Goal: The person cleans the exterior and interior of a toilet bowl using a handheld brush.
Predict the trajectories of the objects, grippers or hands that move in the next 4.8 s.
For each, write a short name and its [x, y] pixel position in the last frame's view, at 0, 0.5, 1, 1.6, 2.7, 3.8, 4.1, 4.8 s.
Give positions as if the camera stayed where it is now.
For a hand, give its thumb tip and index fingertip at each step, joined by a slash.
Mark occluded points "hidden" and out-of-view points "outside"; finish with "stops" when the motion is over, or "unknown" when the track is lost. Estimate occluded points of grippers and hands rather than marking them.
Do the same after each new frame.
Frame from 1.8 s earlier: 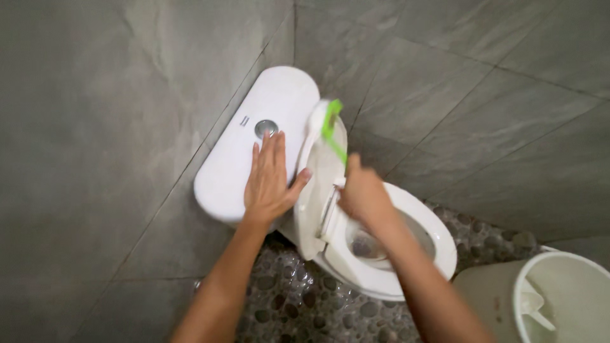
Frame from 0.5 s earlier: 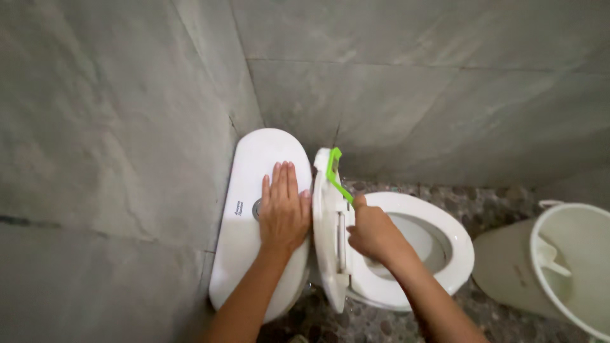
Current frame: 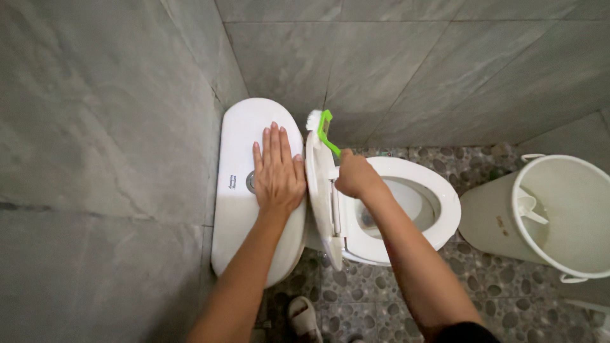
green toilet brush with white bristles: [322, 135] [327, 140] [329, 148] [335, 146] [333, 164] [331, 148] [334, 151] [329, 169]
left hand: [297, 157]/[280, 130] [297, 155]/[278, 128] [301, 152]/[283, 125] [297, 149]/[278, 122] [298, 143]/[278, 118] [297, 147]/[277, 123] stops
right hand: [344, 180]/[348, 160] [345, 188]/[349, 170] [348, 197]/[357, 178] [336, 178]/[347, 172] [339, 188]/[342, 188] [356, 196]/[362, 188] [344, 181]/[347, 181] [361, 214]/[362, 213]

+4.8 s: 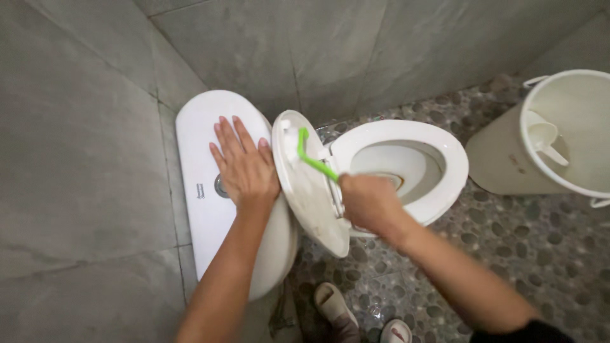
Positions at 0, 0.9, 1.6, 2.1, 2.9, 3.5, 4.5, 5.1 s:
green toilet brush with white bristles: [304, 155] [307, 131] [319, 160] [324, 157] [327, 189] [314, 133] [302, 111] [303, 129]
left hand: [263, 141]/[234, 119] [261, 138]/[234, 116] [260, 140]/[232, 117] [259, 137]/[231, 115] [258, 147]/[223, 127] [274, 186]/[224, 185] [269, 187]/[226, 192] [266, 192]/[232, 185]
right hand: [351, 195]/[352, 193] [334, 169]/[336, 163] [349, 192]/[351, 191] [345, 186]/[348, 182] [363, 221]/[368, 209] [345, 171]/[346, 158] [330, 150]/[342, 145] [343, 172]/[343, 157]

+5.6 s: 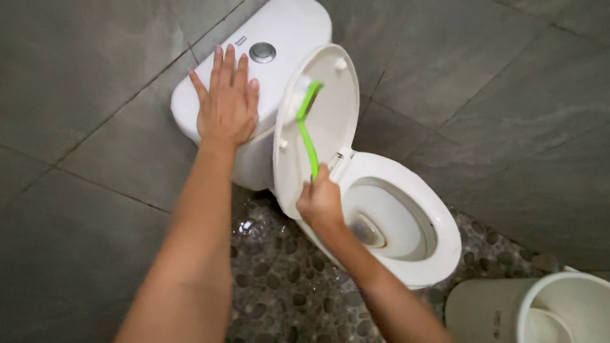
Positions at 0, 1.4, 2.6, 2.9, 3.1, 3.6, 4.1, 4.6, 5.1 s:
green toilet brush with white bristles: [302, 122] [307, 93] [310, 84] [335, 51] [309, 88] [314, 84] [311, 113] [305, 134] [306, 151]
right hand: [310, 179]/[319, 167] [328, 162]/[336, 148] [319, 153]/[332, 144] [333, 115]/[339, 118] [316, 157]/[331, 142] [300, 144]/[316, 155] [332, 151]/[308, 179] [327, 175]/[308, 204] [321, 187]/[310, 210]

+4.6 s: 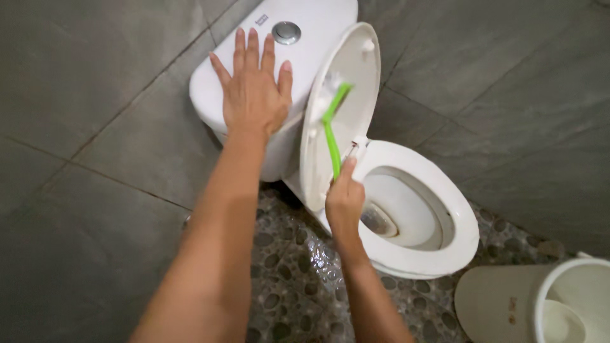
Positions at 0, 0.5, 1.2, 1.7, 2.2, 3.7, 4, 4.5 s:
green toilet brush with white bristles: [328, 122] [327, 139] [328, 133] [320, 157] [314, 180] [310, 180] [313, 176] [313, 157]
right hand: [351, 165]/[329, 196] [343, 178]/[329, 201] [345, 176]/[328, 201] [336, 197]/[324, 224] [330, 211]/[324, 223] [328, 218]/[316, 231] [331, 213]/[317, 238] [327, 200]/[310, 221]

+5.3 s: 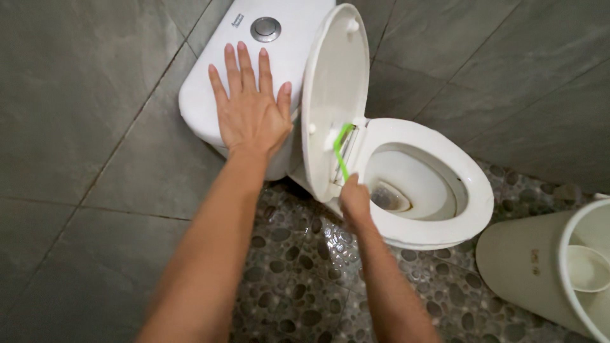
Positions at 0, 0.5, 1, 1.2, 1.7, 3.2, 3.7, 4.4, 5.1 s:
green toilet brush with white bristles: [338, 147] [339, 133] [340, 136] [341, 163] [339, 162] [347, 99] [352, 66] [363, 103] [361, 139]
right hand: [357, 176]/[341, 196] [358, 167]/[343, 186] [354, 176]/[346, 192] [349, 190]/[350, 197] [353, 188]/[348, 202] [364, 130]/[350, 153] [369, 106]/[352, 132] [375, 132]/[368, 143] [367, 181]/[377, 166]

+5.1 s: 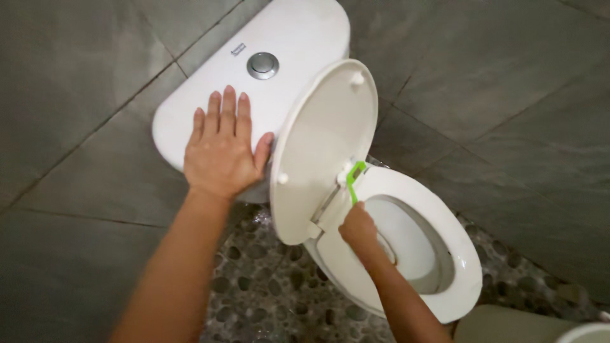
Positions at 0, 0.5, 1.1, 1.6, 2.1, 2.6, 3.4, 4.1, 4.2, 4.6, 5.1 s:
green toilet brush with white bristles: [351, 179] [340, 188] [367, 153] [356, 170] [352, 152] [337, 159] [342, 139] [311, 177] [324, 150] [312, 163] [326, 126]
left hand: [268, 134]/[241, 94] [267, 137]/[239, 98] [269, 138]/[241, 100] [268, 138]/[243, 101] [270, 139]/[244, 105] [270, 138]/[246, 101] [271, 135]/[245, 102] [262, 131]/[239, 98] [261, 131]/[242, 99] [255, 129]/[244, 97] [256, 132]/[248, 100]
right hand: [346, 223]/[361, 210] [341, 237]/[356, 224] [359, 200]/[372, 194] [344, 215]/[358, 211] [334, 209]/[352, 201] [331, 215]/[340, 211] [327, 200]/[343, 191] [304, 240]/[324, 221] [312, 223]/[333, 205] [313, 230]/[329, 209] [334, 187]/[338, 196]

